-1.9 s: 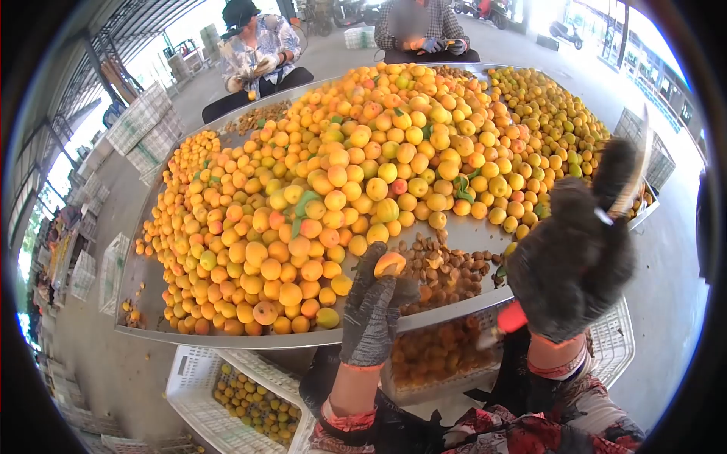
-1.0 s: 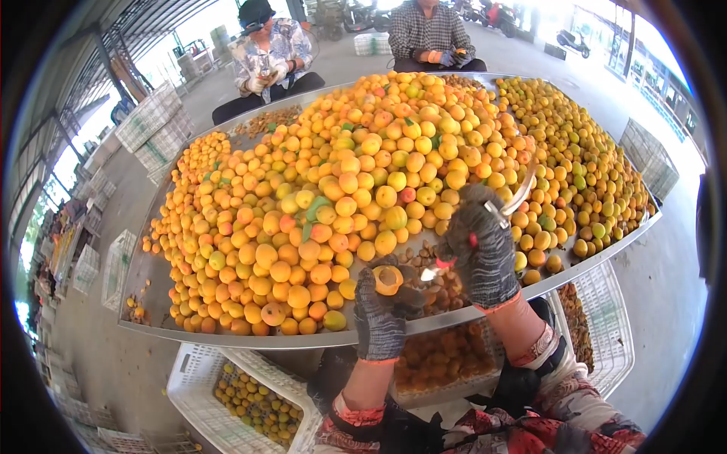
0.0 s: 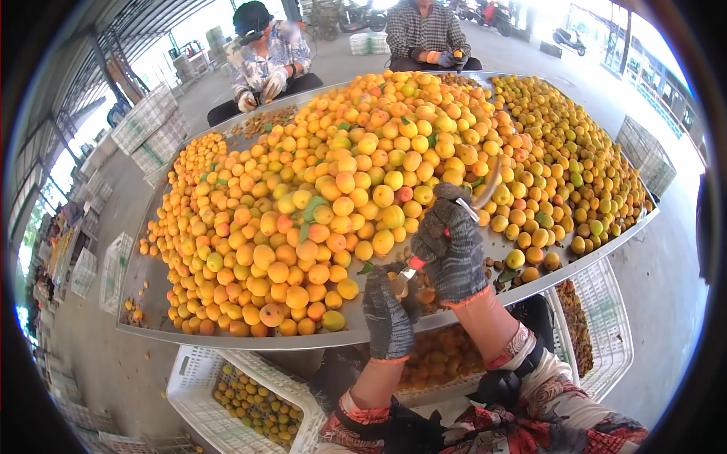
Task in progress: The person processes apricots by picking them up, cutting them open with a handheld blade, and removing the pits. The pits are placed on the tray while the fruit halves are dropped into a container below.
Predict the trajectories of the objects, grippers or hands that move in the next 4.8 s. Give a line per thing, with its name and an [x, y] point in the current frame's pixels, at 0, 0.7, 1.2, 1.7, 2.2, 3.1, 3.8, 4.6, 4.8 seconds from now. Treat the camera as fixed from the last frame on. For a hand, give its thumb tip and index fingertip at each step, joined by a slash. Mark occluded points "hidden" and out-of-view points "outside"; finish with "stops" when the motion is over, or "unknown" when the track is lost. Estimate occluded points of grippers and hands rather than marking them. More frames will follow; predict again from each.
curved pitting knife with red handle: [466, 212] [427, 250] [407, 285] [492, 222] [480, 233] [446, 262] [446, 282] [428, 281] [427, 279]
orange apricot: hidden hidden hidden hidden hidden [424, 272] [401, 268] [398, 273] [399, 274]
left hand: [373, 275]/[387, 270] [365, 266]/[381, 264] [382, 274]/[395, 269] [452, 343]/[457, 336] [463, 350]/[465, 339] [417, 282]/[419, 269] [401, 278]/[394, 253] [388, 281]/[397, 263] [388, 280]/[398, 261]
right hand: [450, 207]/[444, 193] [414, 262]/[404, 239] [411, 307]/[407, 279] [480, 237]/[479, 225] [478, 227]/[478, 214] [438, 281]/[428, 254] [452, 304]/[449, 270] [439, 313]/[434, 291] [437, 311]/[433, 284]

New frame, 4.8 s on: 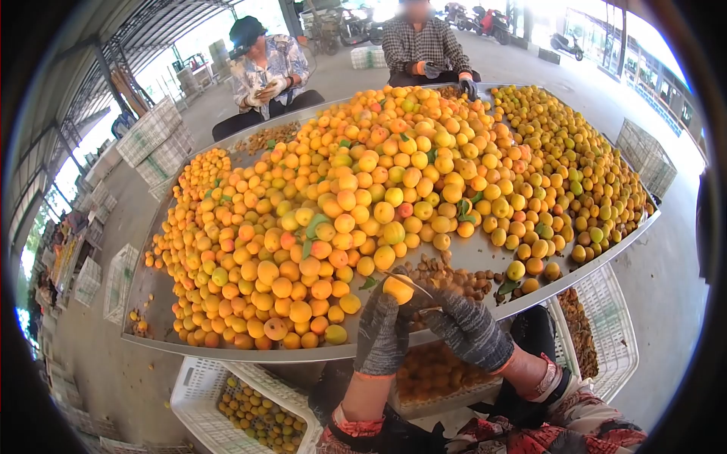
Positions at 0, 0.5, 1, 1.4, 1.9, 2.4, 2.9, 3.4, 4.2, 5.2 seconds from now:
curved pitting knife with red handle: [425, 294] [422, 292] [415, 297] [418, 296] [413, 293] [428, 287] [425, 291] [458, 288] [455, 285] [493, 234]
orange apricot: [398, 289] [408, 293] [393, 285] [403, 288] [406, 294] [423, 304] [422, 308] [429, 301] [426, 290] [406, 311]
left hand: [386, 295]/[397, 277] [405, 298]/[405, 283] [387, 295]/[393, 284] [393, 293]/[396, 281] [412, 295]/[409, 289] [419, 315]/[422, 297] [412, 298]/[417, 298] [405, 302]/[417, 299] [419, 305]/[419, 293] [386, 300]/[397, 291]
right hand: [435, 324]/[431, 299] [439, 326]/[429, 300] [426, 331]/[417, 313] [431, 328]/[419, 302] [431, 331]/[419, 305] [426, 325]/[420, 282] [425, 328]/[419, 288] [448, 312]/[438, 291] [443, 302]/[433, 287] [478, 233]/[475, 212]

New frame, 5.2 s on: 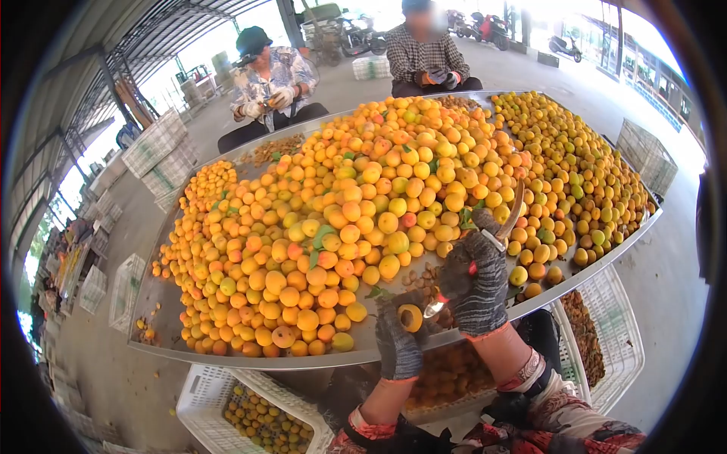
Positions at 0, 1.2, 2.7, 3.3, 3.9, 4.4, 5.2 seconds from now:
curved pitting knife with red handle: [492, 241] [459, 250] [470, 277] hidden hidden [395, 287] [442, 284]
orange apricot: [410, 318] [407, 310] [451, 344] hidden hidden hidden hidden
large yellow-orange apricot: hidden hidden hidden hidden hidden [375, 287] [357, 287]
left hand: [391, 307]/[402, 299] [380, 288]/[400, 287] [444, 331]/[444, 315] [429, 326]/[434, 313] [370, 302]/[376, 295] [380, 297]/[374, 285] [337, 304]/[352, 277]
right hand: [477, 240]/[474, 220] [448, 245]/[445, 237] [450, 287]/[450, 281] [398, 284]/[391, 257] [400, 286]/[389, 255] [380, 308]/[377, 266] [450, 306]/[444, 283]

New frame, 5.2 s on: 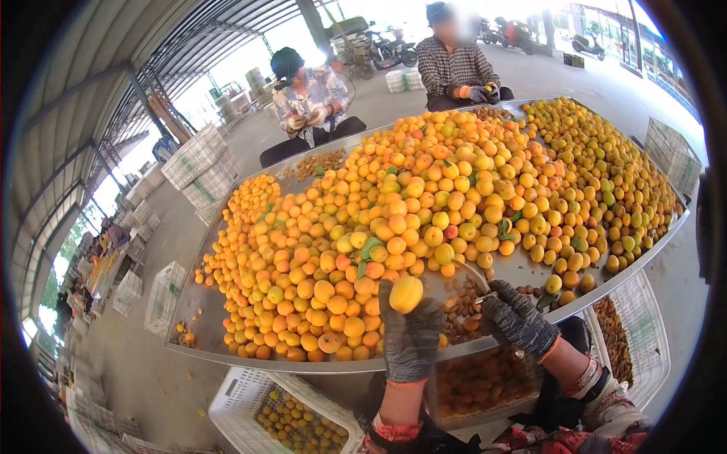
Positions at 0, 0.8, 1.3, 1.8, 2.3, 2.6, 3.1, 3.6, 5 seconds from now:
curved pitting knife with red handle: [483, 291] [450, 312] [457, 317] [467, 317] [452, 314] stops
large yellow-orange apricot: [406, 294] [426, 308] [437, 314] [440, 318] [433, 302] [436, 305] stops
left hand: [388, 309]/[400, 285] [422, 319]/[418, 289] [436, 327]/[428, 298] [447, 331]/[438, 304] [435, 312]/[428, 297] [440, 310]/[433, 295] [434, 308]/[434, 297] [436, 308]/[437, 300] [437, 314]/[432, 303]
right hand: [489, 311]/[484, 290] [460, 339]/[452, 320] [471, 340]/[459, 327] [488, 336]/[468, 321] [460, 341]/[453, 315] [471, 339]/[457, 319] [472, 342]/[458, 322] [472, 338]/[458, 316] [459, 337]/[454, 314]

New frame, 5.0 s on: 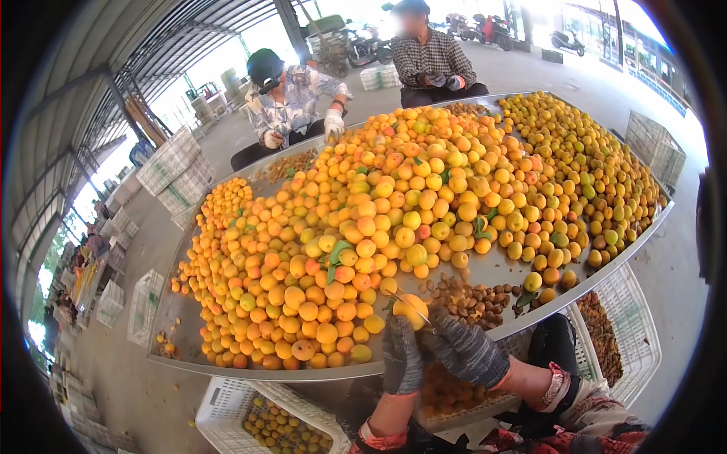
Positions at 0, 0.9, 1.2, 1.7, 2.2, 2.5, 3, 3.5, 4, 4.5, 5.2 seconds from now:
curved pitting knife with red handle: [425, 319] [431, 327] [429, 326] [422, 332] [426, 332] [432, 327] [428, 303] [463, 294] [489, 292] [462, 300] [494, 262]
large yellow-orange apricot: [410, 312] [415, 321] [407, 313] [403, 319] [405, 317] [403, 310] [432, 322] [440, 314] [472, 311] [430, 312] [429, 312]
yellow-orange apricot half: hidden hidden hidden hidden hidden hidden hidden [408, 318] [480, 370] hidden hidden
left hand: [408, 321]/[404, 308] [420, 327]/[416, 314] [411, 317]/[406, 307] [398, 322]/[398, 316] [409, 320]/[410, 316] [405, 314]/[407, 312] [430, 334]/[426, 311] [399, 313]/[414, 306] [462, 364]/[462, 340] [431, 322]/[412, 292] [407, 307]/[421, 299]
right hand: [432, 346]/[425, 322] [456, 353]/[436, 340] [440, 353]/[428, 327] [433, 352]/[415, 334] [440, 350]/[423, 333] [448, 351]/[436, 335] [432, 345]/[426, 300] [449, 332]/[448, 294] [481, 322]/[476, 295] [452, 312]/[444, 305] [477, 264]/[473, 255]

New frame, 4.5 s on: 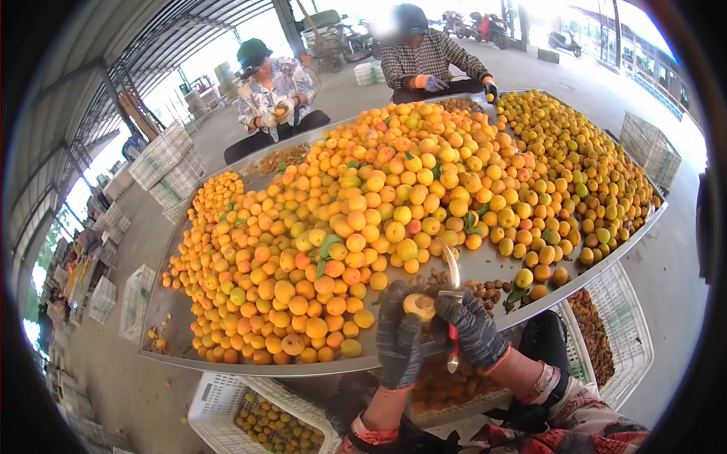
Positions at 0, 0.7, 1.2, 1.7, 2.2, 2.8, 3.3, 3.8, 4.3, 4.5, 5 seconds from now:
curved pitting knife with red handle: [452, 295] [484, 257] [483, 268] [488, 277] [479, 285] [483, 262] [465, 240] [462, 242] [467, 240] [433, 263] [422, 317]
large yellow-orange apricot: [419, 306] [419, 307] [416, 310] [417, 316] [419, 314] [422, 314] [428, 319] [432, 322] [425, 313] [415, 310] [414, 311]
left hand: [421, 317]/[401, 287] [397, 302]/[411, 294] [397, 302]/[416, 296] [403, 304]/[420, 300] [398, 306]/[414, 296] [421, 317]/[411, 301] [435, 324]/[415, 296] [433, 311]/[430, 301] [411, 292]/[423, 294] [393, 294]/[410, 295] [400, 307]/[411, 306]
right hand: [442, 307]/[434, 300] [468, 259]/[464, 250] [452, 272]/[456, 266] [455, 277]/[459, 260] [433, 288]/[443, 270] [443, 269]/[453, 253] [451, 249]/[441, 245] [447, 251]/[441, 246] [450, 243]/[447, 236] [423, 275]/[418, 264] [428, 333]/[421, 311]

